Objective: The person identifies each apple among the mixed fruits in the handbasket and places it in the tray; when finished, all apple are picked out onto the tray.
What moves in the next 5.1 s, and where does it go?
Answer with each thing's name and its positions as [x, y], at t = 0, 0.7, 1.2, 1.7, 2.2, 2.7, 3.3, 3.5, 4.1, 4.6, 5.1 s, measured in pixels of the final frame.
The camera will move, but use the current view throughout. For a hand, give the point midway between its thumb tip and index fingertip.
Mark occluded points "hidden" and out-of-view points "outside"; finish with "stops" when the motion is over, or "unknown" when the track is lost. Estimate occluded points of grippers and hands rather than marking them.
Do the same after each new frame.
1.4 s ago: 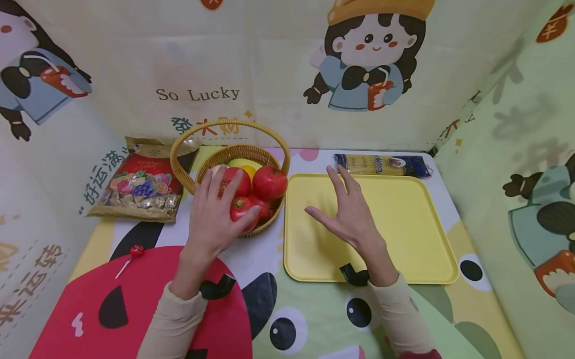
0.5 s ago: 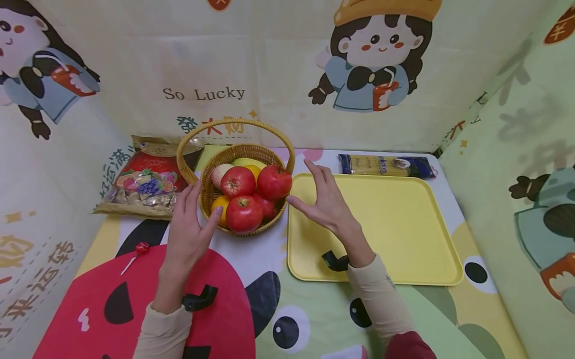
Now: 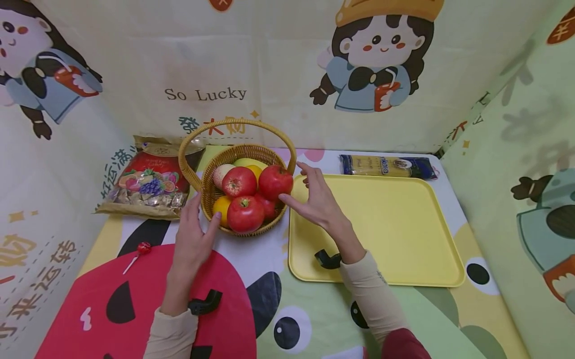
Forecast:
red apple: [276, 182] [276, 182] [276, 181] [279, 186] [290, 184] [302, 181] [310, 180] [307, 182] stops
right hand: [288, 180] [279, 184] [278, 180] [281, 183] [292, 182] [305, 178] [308, 176] [306, 179] [308, 182] [310, 181] [312, 177]

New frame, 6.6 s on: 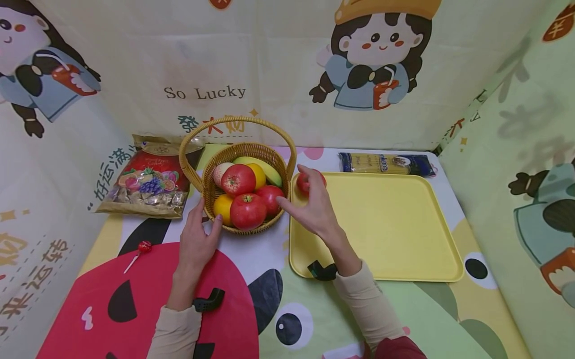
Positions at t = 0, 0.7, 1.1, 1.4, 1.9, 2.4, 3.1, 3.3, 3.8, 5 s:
red apple: [248, 211] [248, 211] [248, 211] [248, 211] [248, 211] [250, 212] [264, 204] [269, 201] [287, 190] [327, 175]
right hand: [288, 182] [263, 198] [252, 208] [246, 211] [247, 212] [248, 214] [261, 204] [265, 202] [284, 190] [325, 170]

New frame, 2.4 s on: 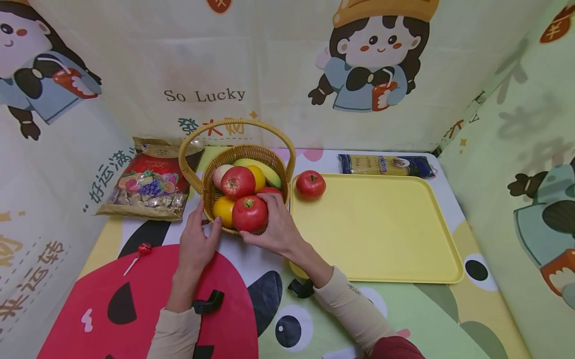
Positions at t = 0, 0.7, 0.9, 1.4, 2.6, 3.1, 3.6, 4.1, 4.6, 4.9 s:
red apple: [250, 213] [263, 205] [268, 202] [286, 192] [326, 176] [337, 175] [345, 178] [344, 182] stops
right hand: [247, 216] [260, 206] [264, 203] [283, 191] [324, 172] [336, 173] [346, 174] [345, 180] stops

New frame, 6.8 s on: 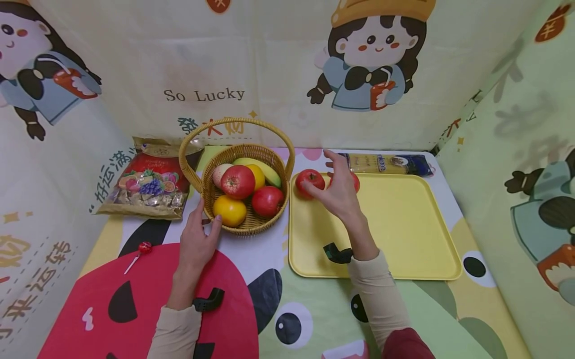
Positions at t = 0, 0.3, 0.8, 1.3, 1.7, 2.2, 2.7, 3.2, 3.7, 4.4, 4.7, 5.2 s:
red apple with pale patch: [238, 182] [238, 182] [238, 182] [238, 182] [238, 182] [237, 182] [236, 181] [242, 176] [254, 177] [266, 182] [271, 189] [296, 190]
right hand: [313, 167] [298, 170] [273, 177] [252, 177] [241, 179] [235, 181] [232, 180] [240, 174] [250, 176] [261, 179] [268, 178] [292, 187]

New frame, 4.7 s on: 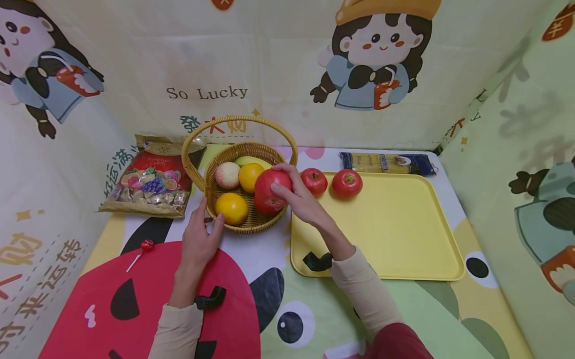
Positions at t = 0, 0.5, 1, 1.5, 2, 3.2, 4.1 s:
red apple with pale patch: [274, 188] [299, 189] [328, 188] [355, 181] [380, 176] [382, 185] [381, 185]
right hand: [271, 177] [295, 186] [326, 180] [356, 171] [379, 170] [385, 183] [389, 175]

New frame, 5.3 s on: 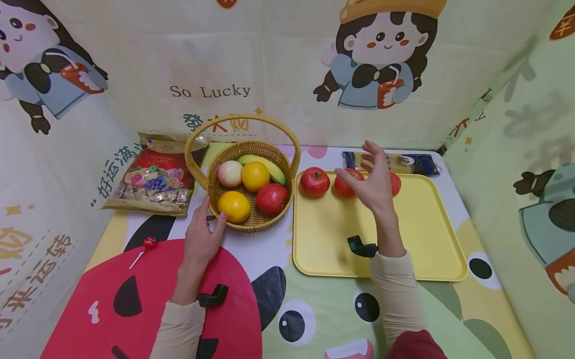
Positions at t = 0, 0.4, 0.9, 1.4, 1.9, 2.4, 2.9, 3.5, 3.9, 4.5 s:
dark red apple: [272, 199] [272, 199] [272, 199] [272, 199] [272, 199] [268, 199] [266, 200] [268, 192] [277, 188] [302, 187]
right hand: [354, 155] [326, 162] [297, 177] [276, 189] [268, 193] [264, 198] [262, 201] [263, 191] [273, 186] [298, 186]

